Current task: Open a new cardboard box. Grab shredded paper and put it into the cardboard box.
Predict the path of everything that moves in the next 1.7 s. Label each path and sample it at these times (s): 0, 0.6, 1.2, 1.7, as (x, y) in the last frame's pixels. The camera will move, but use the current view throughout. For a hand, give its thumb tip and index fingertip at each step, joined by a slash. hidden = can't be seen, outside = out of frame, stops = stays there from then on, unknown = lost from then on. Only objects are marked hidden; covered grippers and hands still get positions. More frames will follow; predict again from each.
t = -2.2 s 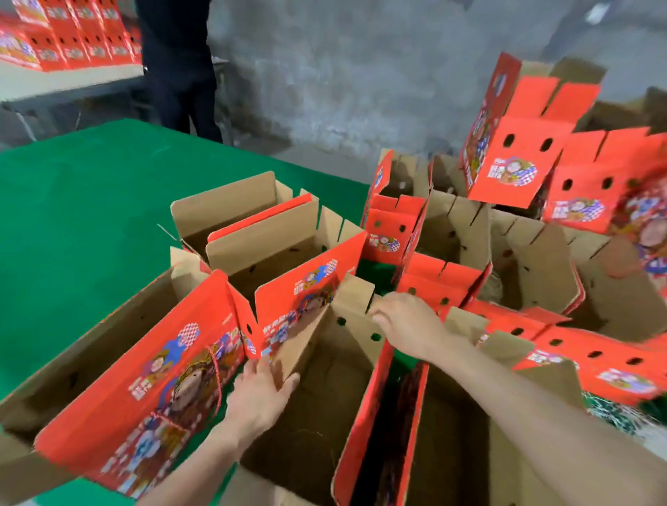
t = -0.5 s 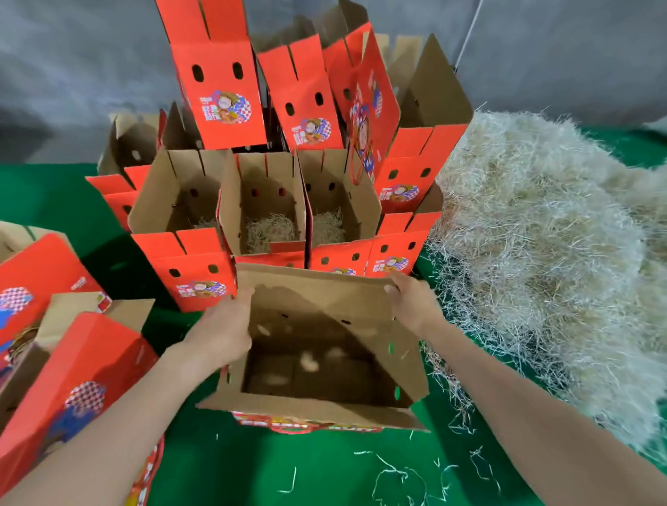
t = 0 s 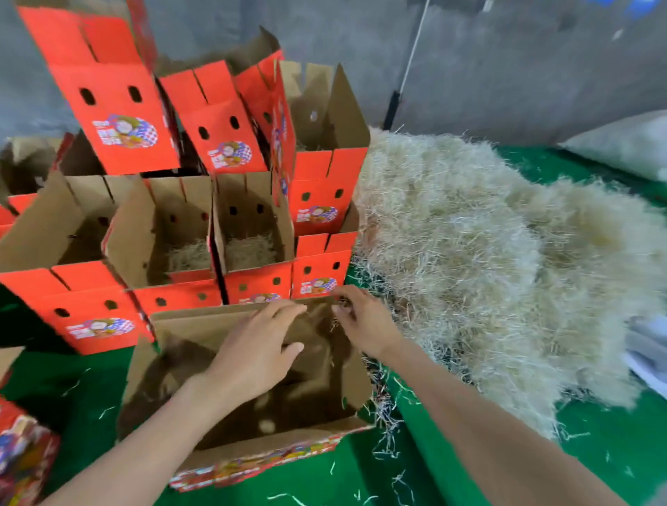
red cardboard fruit box: (248, 394) (387, 285) stops
clump of pale shredded paper: hidden (470, 278) (465, 236) (441, 200)
left hand: (303, 335)/(306, 296) (462, 300)/(445, 250) (473, 226)/(454, 224) (454, 159)/(462, 160)
right hand: (334, 306)/(333, 289) (489, 290)/(496, 269) (507, 261)/(500, 231) (465, 246)/(466, 241)

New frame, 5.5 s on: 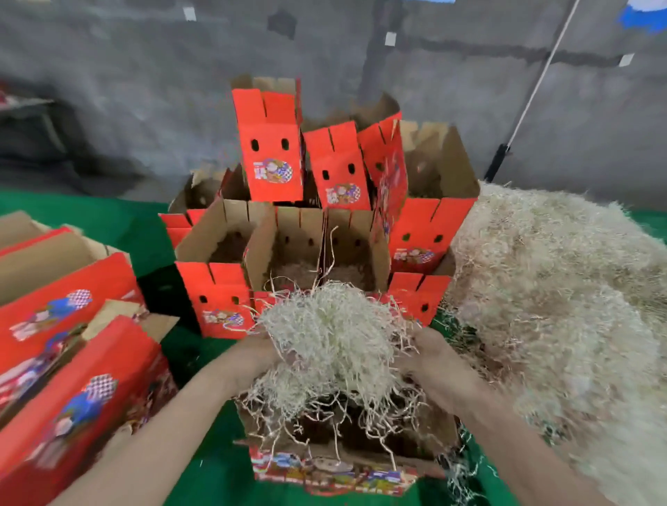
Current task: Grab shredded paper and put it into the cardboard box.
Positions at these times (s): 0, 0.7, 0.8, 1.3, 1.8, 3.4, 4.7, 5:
clump of pale shredded paper: (333, 353) (333, 374) (333, 376) (327, 376) (331, 373) (344, 379) (335, 428) (340, 431)
left hand: (299, 370)/(296, 353) (319, 369)/(302, 348) (321, 369)/(292, 344) (278, 348)/(271, 345) unknown
right hand: (382, 369)/(371, 333) (392, 377)/(389, 371) (397, 371)/(391, 358) (417, 379)/(403, 353) (399, 380)/(399, 343) (364, 381)/(362, 349) (364, 417)/(363, 406) (367, 419)/(362, 415)

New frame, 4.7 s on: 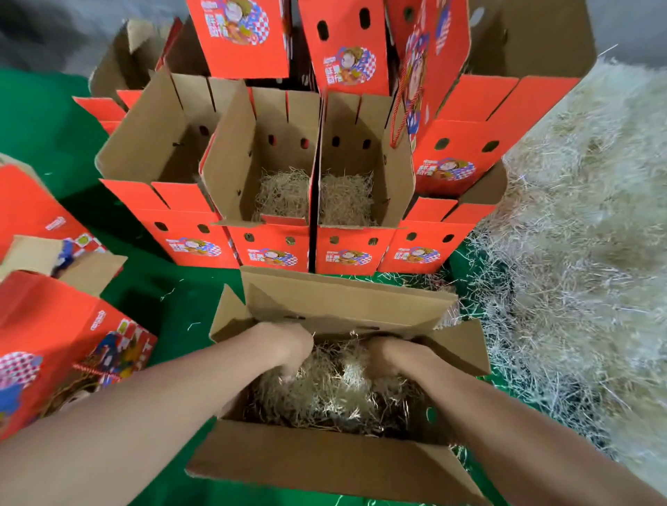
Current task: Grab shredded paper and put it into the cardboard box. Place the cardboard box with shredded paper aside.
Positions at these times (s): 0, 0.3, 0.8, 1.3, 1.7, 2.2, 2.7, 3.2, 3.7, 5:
red cardboard fruit box: (339, 386) (339, 386) (339, 386) (339, 386) (339, 386) (339, 386) (339, 386) (339, 386) (340, 383) (348, 294)
left hand: (282, 367)/(276, 364) (298, 389)/(314, 380) (315, 378)/(322, 380) (298, 383)/(302, 355) (288, 366)/(298, 367) (263, 387)/(272, 380) (277, 396)/(287, 395) (272, 404)/(279, 403) (262, 346)/(278, 319) (290, 276)/(283, 273)
right hand: (366, 370)/(364, 353) (369, 378)/(363, 368) (361, 391)/(352, 378) (387, 408)/(388, 409) (350, 384)/(329, 372) (362, 398)/(356, 390) (356, 406)/(349, 388) (370, 412)/(366, 408) (417, 337)/(413, 323) (510, 207)/(551, 235)

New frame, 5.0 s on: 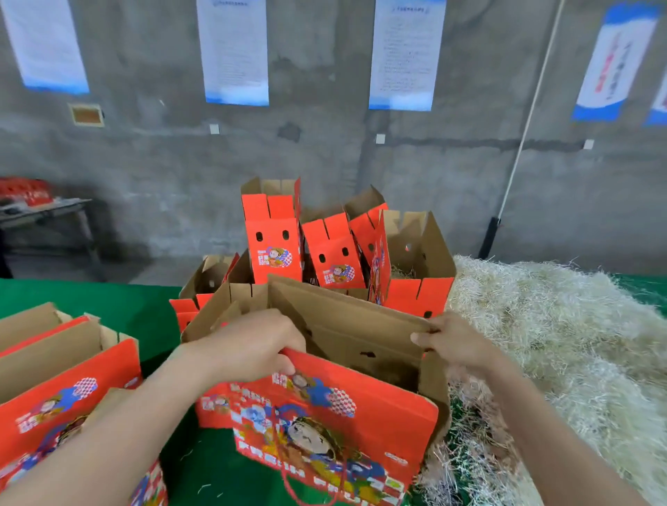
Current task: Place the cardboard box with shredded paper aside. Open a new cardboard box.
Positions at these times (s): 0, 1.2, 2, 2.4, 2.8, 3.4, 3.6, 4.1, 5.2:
red cardboard fruit box: (333, 396) (367, 272) (358, 278) stops
red cardboard fruit box: (115, 449) (115, 449) (115, 449) outside outside outside outside outside (347, 501)
left hand: (301, 365)/(297, 365) (345, 268)/(337, 254) (220, 299)/(225, 291) outside outside outside (189, 478)/(183, 483) outside (422, 460)/(437, 451)
right hand: (413, 338)/(428, 348) (356, 279)/(356, 239) (247, 284)/(240, 269) (109, 431)/(71, 431) (103, 439)/(99, 445) (226, 481)/(208, 428) (268, 464)/(273, 455) (380, 486)/(371, 477) (555, 421)/(603, 367)

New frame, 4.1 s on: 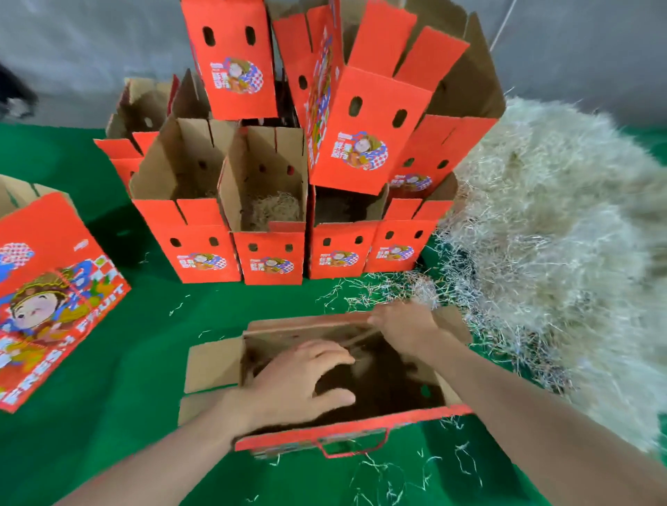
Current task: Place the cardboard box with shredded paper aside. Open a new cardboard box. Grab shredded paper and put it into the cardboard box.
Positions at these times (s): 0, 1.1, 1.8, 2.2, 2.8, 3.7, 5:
clump of pale shredded paper: hidden hidden (574, 200) (539, 212) (550, 213) (524, 209) (496, 210)
left hand: (353, 394)/(355, 356) (435, 303)/(452, 294) (572, 238)/(584, 219) (553, 233)/(547, 220) (555, 246)/(525, 234) (517, 190)/(538, 206) (490, 226)/(483, 210)
right hand: (387, 324)/(375, 317) (550, 260)/(618, 210) (587, 216)/(600, 177) (565, 261)/(549, 244) (588, 215)/(589, 202) (553, 265)/(546, 248) (581, 253)/(579, 237)

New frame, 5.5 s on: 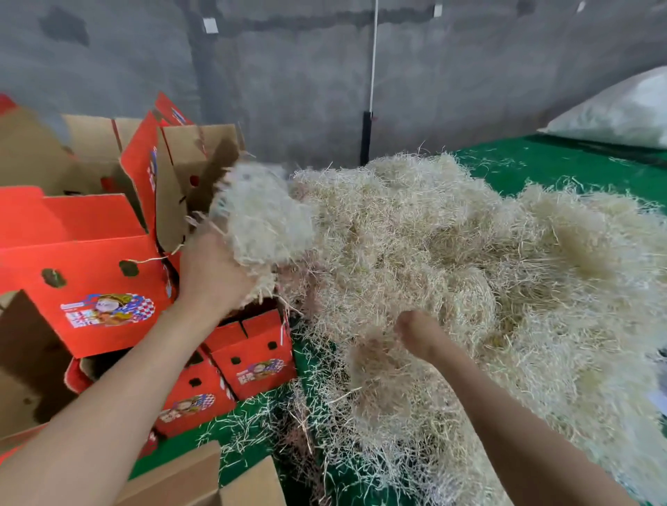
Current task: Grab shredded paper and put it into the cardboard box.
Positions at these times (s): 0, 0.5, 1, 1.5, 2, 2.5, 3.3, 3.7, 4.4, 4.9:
clump of pale shredded paper: (261, 224) (170, 408) outside outside outside outside outside outside outside outside
right hand: (407, 324)/(401, 337) (255, 345)/(231, 318) outside outside outside outside outside outside outside outside/(263, 452)

